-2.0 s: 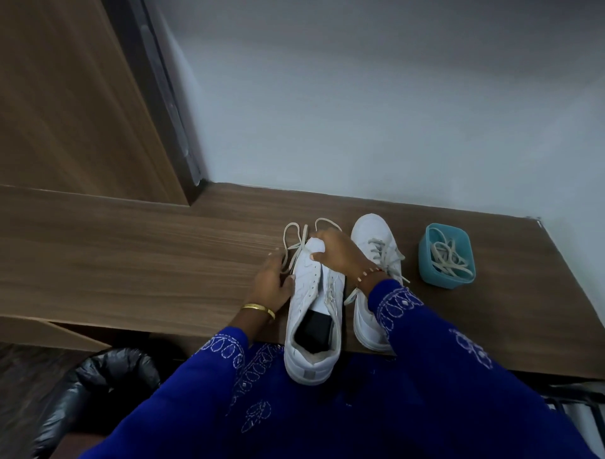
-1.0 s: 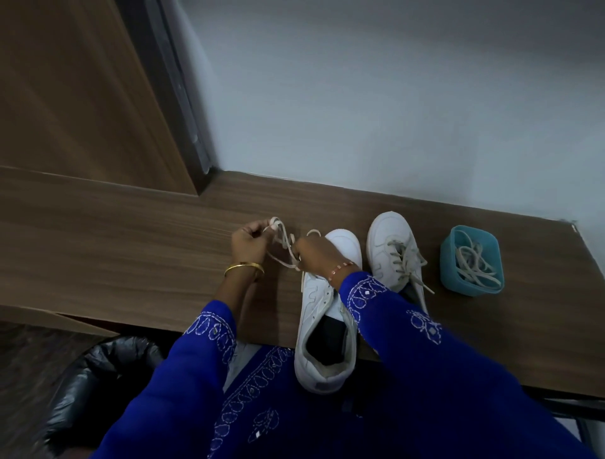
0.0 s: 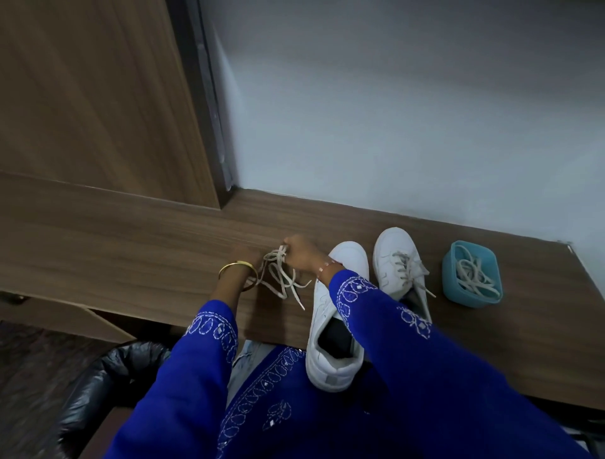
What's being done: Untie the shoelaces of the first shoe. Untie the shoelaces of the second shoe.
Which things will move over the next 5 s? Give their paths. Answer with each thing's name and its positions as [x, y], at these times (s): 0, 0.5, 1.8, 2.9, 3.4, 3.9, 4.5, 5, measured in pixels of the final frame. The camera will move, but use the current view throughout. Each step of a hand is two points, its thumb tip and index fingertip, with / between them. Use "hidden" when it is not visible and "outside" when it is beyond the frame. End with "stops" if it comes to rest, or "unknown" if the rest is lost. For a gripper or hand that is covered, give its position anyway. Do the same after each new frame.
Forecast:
white sneaker without lace: [334, 315] [339, 313] [334, 253] [337, 257] stops
white sneaker with lace: [402, 280] [402, 280] [402, 280] [379, 320] [375, 329] stops
cream shoelace threaded in sneaker: [406, 270] [406, 270] [406, 270] [406, 270] [369, 305] stops
left hand: [258, 247]/[257, 252] [324, 294]/[321, 287] [318, 251]/[319, 243] [371, 336]/[363, 304] [370, 312]/[370, 306] [368, 315]/[366, 316] [374, 316]/[366, 315] [367, 315]/[362, 310]
right hand: [287, 257]/[282, 252] [337, 299]/[345, 271] [350, 243]/[354, 231] [390, 321]/[390, 317] [386, 312]/[382, 312] [381, 316]/[379, 316] [388, 317]/[383, 316] [388, 320]/[387, 319]

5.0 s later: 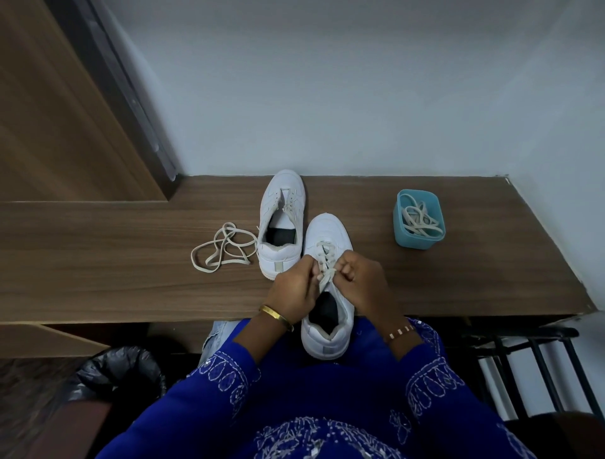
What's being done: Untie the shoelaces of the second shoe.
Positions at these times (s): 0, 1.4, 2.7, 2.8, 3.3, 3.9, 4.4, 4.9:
cream shoelace threaded in sneaker: [327, 266] [326, 267] [329, 266] [328, 266] [328, 267] [330, 263] [332, 252] [329, 258]
left hand: [317, 271]/[313, 269] [316, 269]/[320, 276] [320, 271]/[324, 270] [321, 273]/[323, 274] [320, 275]/[320, 276] [303, 252]/[303, 264] [274, 194]/[274, 203] [329, 284]/[316, 260]
right hand: [339, 273]/[338, 272] [337, 259]/[338, 265] [333, 275]/[334, 274] [334, 276]/[332, 275] [336, 275]/[338, 273] [355, 244]/[360, 254] [361, 168]/[359, 173] [331, 285]/[350, 291]

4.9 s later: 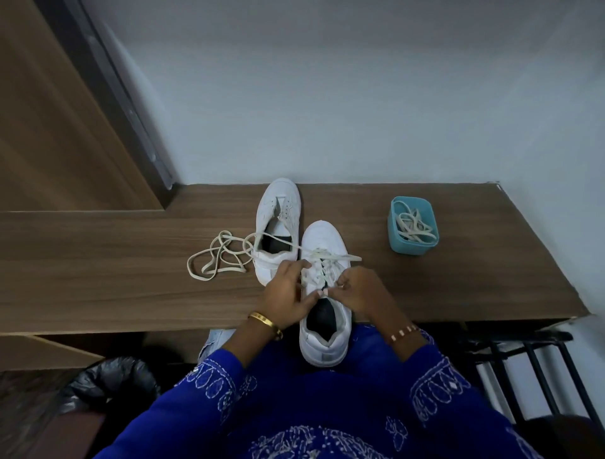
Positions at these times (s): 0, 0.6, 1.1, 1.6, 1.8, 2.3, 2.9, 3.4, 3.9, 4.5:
cream shoelace threaded in sneaker: [324, 263] [324, 263] [327, 267] [322, 264] [321, 263] [327, 267] [321, 264] [330, 264] [322, 266] [337, 261]
left hand: [324, 291]/[312, 267] [312, 292]/[305, 256] [311, 295]/[302, 291] [311, 297]/[306, 296] [310, 303]/[308, 299] [313, 300]/[303, 287] [308, 300]/[306, 263] stops
right hand: [327, 292]/[345, 298] [339, 290]/[351, 293] [335, 292]/[339, 283] [330, 268]/[321, 265] [330, 269]/[326, 270] [345, 265]/[339, 263] [347, 296]/[345, 290] [360, 241]/[354, 243] [332, 265]/[332, 268] [370, 217]/[368, 225]

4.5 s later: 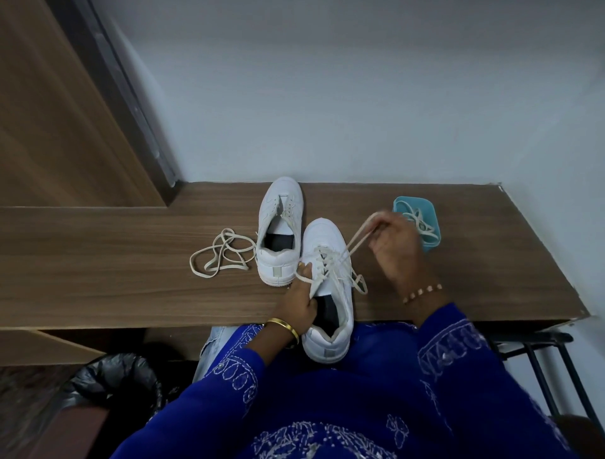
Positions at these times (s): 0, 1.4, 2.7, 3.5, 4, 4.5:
cream shoelace threaded in sneaker: [340, 259] [346, 254] [333, 268] [352, 270] [327, 259] [326, 260]
right hand: [373, 216]/[371, 224] [400, 187]/[395, 191] [341, 268]/[340, 261] [361, 233]/[372, 221] [327, 298]/[330, 290] [322, 270]/[325, 276]

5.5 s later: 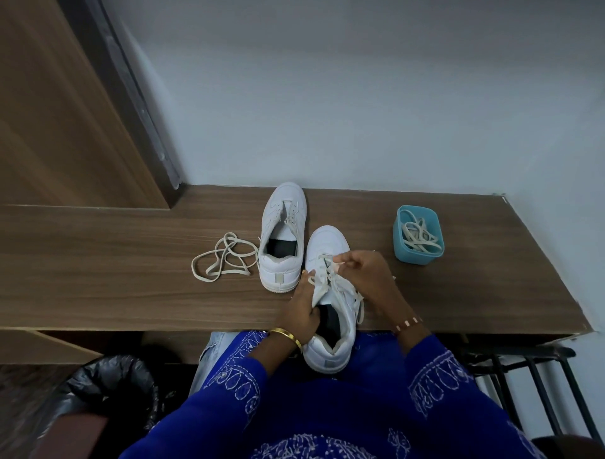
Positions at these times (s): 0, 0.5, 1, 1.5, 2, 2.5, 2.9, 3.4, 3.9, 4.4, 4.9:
cream shoelace threaded in sneaker: [330, 271] [329, 267] [330, 270] [334, 263] [322, 273] [335, 237] [330, 266] [326, 262] [331, 265] [332, 261] [335, 260]
left hand: [314, 308]/[313, 270] [316, 308]/[311, 270] [314, 309]/[311, 272] [314, 310]/[312, 270] [312, 308]/[316, 283] [312, 309]/[309, 270] [311, 308]/[309, 271] [317, 306]/[310, 271] [316, 310]/[318, 267] stops
right hand: [338, 267]/[332, 261] [328, 272]/[331, 278] [334, 277]/[336, 268] [333, 241]/[334, 246] [327, 293]/[328, 286] [366, 143]/[363, 147] [347, 266]/[345, 276] [330, 276]/[332, 276] [331, 271]/[335, 275] [324, 245]/[332, 263] [323, 229]/[345, 244]

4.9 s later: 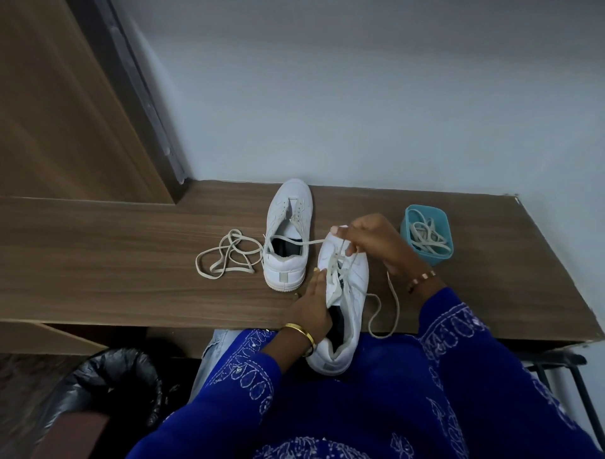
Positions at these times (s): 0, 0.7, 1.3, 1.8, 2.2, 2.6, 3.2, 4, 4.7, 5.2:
white sneaker with lace: [340, 300] [340, 300] [341, 300] [339, 299] [338, 300] [339, 296] [341, 297] [338, 297] [338, 298] [353, 295]
cream shoelace threaded in sneaker: [340, 261] [338, 266] [349, 256] [338, 262] [331, 259] [341, 251] [341, 237] [336, 260] [331, 260] [341, 248]
left hand: [321, 312]/[322, 269] [323, 309]/[322, 269] [322, 310]/[324, 272] [324, 306]/[325, 268] [324, 304]/[323, 267] [320, 305]/[321, 271] [325, 308]/[321, 268] [319, 283]/[321, 276] [324, 297]/[330, 270] [325, 303]/[324, 287]
right hand: [329, 229]/[351, 245] [348, 267]/[361, 279] [370, 210]/[363, 211] [349, 259]/[363, 272] [344, 264]/[346, 273] [363, 189]/[358, 191] [363, 132]/[357, 133] [356, 281]/[349, 262] [349, 286]/[347, 284] [358, 227]/[350, 232]

